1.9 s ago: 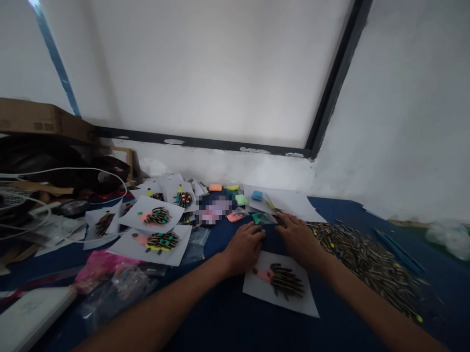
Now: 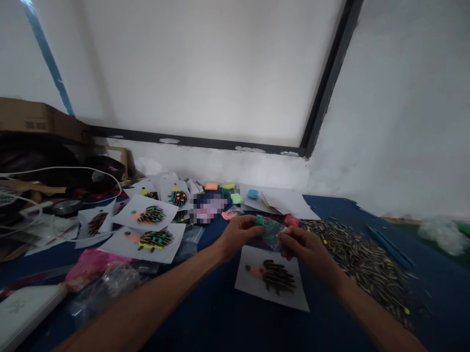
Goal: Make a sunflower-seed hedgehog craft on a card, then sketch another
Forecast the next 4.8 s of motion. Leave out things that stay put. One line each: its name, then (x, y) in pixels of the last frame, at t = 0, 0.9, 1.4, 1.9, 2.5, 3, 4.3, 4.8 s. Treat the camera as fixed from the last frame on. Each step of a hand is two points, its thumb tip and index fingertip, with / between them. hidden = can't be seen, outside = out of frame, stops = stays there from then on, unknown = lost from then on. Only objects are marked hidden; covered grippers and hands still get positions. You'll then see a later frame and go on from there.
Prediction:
left hand: (270, 228)/(267, 230) (267, 224)/(264, 229) (270, 228)/(267, 229) (266, 225)/(261, 232) (278, 230)/(267, 233) (285, 229)/(275, 231) (283, 219)/(280, 232) (282, 219)/(281, 228)

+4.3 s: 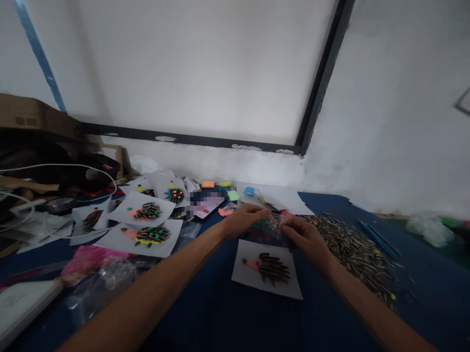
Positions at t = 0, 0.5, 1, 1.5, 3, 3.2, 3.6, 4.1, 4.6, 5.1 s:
left hand: (278, 212)/(275, 225) (277, 212)/(276, 221) (275, 217)/(274, 221) (276, 207)/(268, 223) (276, 214)/(272, 224) (273, 220)/(271, 224) (269, 214)/(271, 220) (274, 226)/(276, 222) (267, 232)/(276, 220) (272, 231)/(277, 229)
right hand: (279, 226)/(284, 233) (279, 224)/(283, 233) (281, 222)/(286, 234) (281, 222)/(286, 234) (279, 228)/(283, 228) (283, 223)/(292, 226) (284, 224)/(293, 227) (281, 227)/(277, 226) (281, 226)/(280, 228) (281, 229)/(276, 229)

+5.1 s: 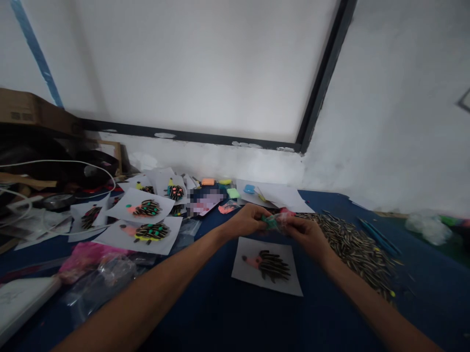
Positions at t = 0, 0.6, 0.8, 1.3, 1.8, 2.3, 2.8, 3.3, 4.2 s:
small clear bag of green clay: (273, 223) (273, 224) (274, 223) (274, 223) (275, 223) (275, 225) (275, 225) (267, 221) (263, 224)
left hand: (273, 228)/(278, 227) (272, 218)/(275, 222) (272, 220)/(277, 220) (277, 229)/(278, 228) (275, 225)/(274, 219) (278, 225)/(274, 226) (275, 228)/(269, 223) (267, 223)/(266, 215) (262, 223)/(265, 218)
right hand: (281, 226)/(276, 226) (280, 226)/(274, 224) (280, 225)/(273, 219) (278, 228)/(274, 224) (276, 228)/(273, 226) (275, 230)/(274, 229) (276, 228)/(272, 229) (286, 222)/(286, 223) (277, 224)/(281, 232)

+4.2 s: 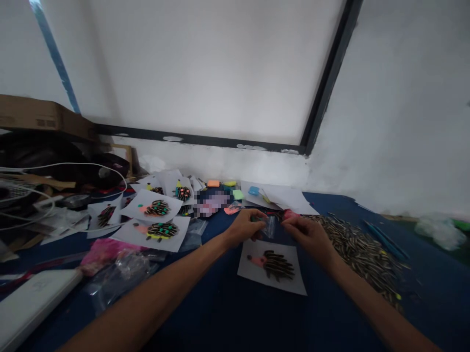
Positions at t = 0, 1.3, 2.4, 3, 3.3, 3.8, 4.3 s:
right hand: (281, 225)/(285, 233) (282, 236)/(283, 242) (293, 264)/(291, 266) (290, 259)/(287, 264) (288, 256)/(285, 262) (287, 249)/(288, 256) (285, 234)/(279, 234)

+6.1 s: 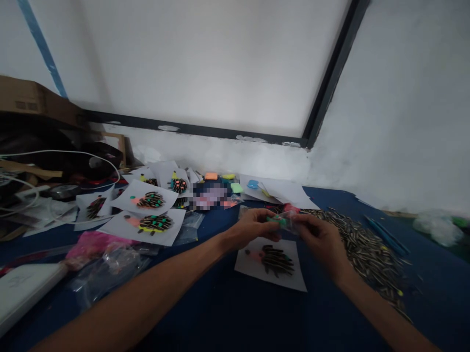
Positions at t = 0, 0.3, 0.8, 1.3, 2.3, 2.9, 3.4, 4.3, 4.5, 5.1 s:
small clear bag of green clay: (282, 222) (283, 224) (276, 230) (277, 230) (274, 221) stops
left hand: (288, 223)/(283, 223) (286, 226)/(280, 229) (287, 223)/(276, 234) (287, 222)/(276, 234) (274, 218)/(269, 225) (269, 220)/(267, 225) stops
right hand: (293, 223)/(287, 221) (287, 227)/(283, 222) (282, 232)/(277, 226) (283, 230)/(280, 230) (290, 220)/(291, 223) (288, 223)/(290, 220) (288, 225)/(288, 230) (286, 252)/(286, 257) (285, 248)/(288, 256) (280, 244)/(277, 248)

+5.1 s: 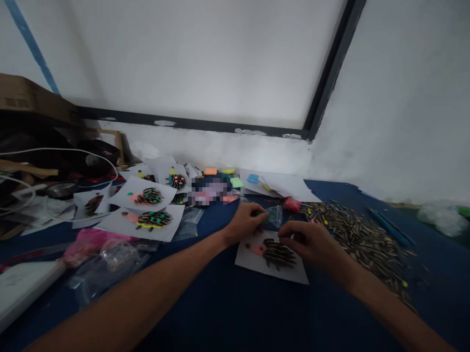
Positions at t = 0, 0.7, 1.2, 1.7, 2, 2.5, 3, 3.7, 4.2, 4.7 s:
small clear bag of green clay: (272, 216) (272, 215) (272, 215) (272, 215) (272, 215) (272, 215) (273, 213) (282, 215) (282, 218) (281, 220)
left hand: (270, 215)/(268, 219) (270, 214)/(268, 219) (270, 214)/(268, 218) (270, 215)/(268, 219) (270, 214)/(268, 218) (270, 214)/(268, 218) (272, 212)/(270, 219) (282, 217)/(283, 221) (279, 224)/(285, 217) (279, 218)/(283, 214)
right hand: (282, 238)/(279, 241) (282, 239)/(279, 241) (279, 237)/(276, 242) (281, 235)/(278, 242) (286, 239)/(283, 246) (287, 243)/(282, 248) (295, 218)/(289, 218) (290, 220)/(294, 222) (297, 220)/(288, 223) (288, 221)/(284, 218)

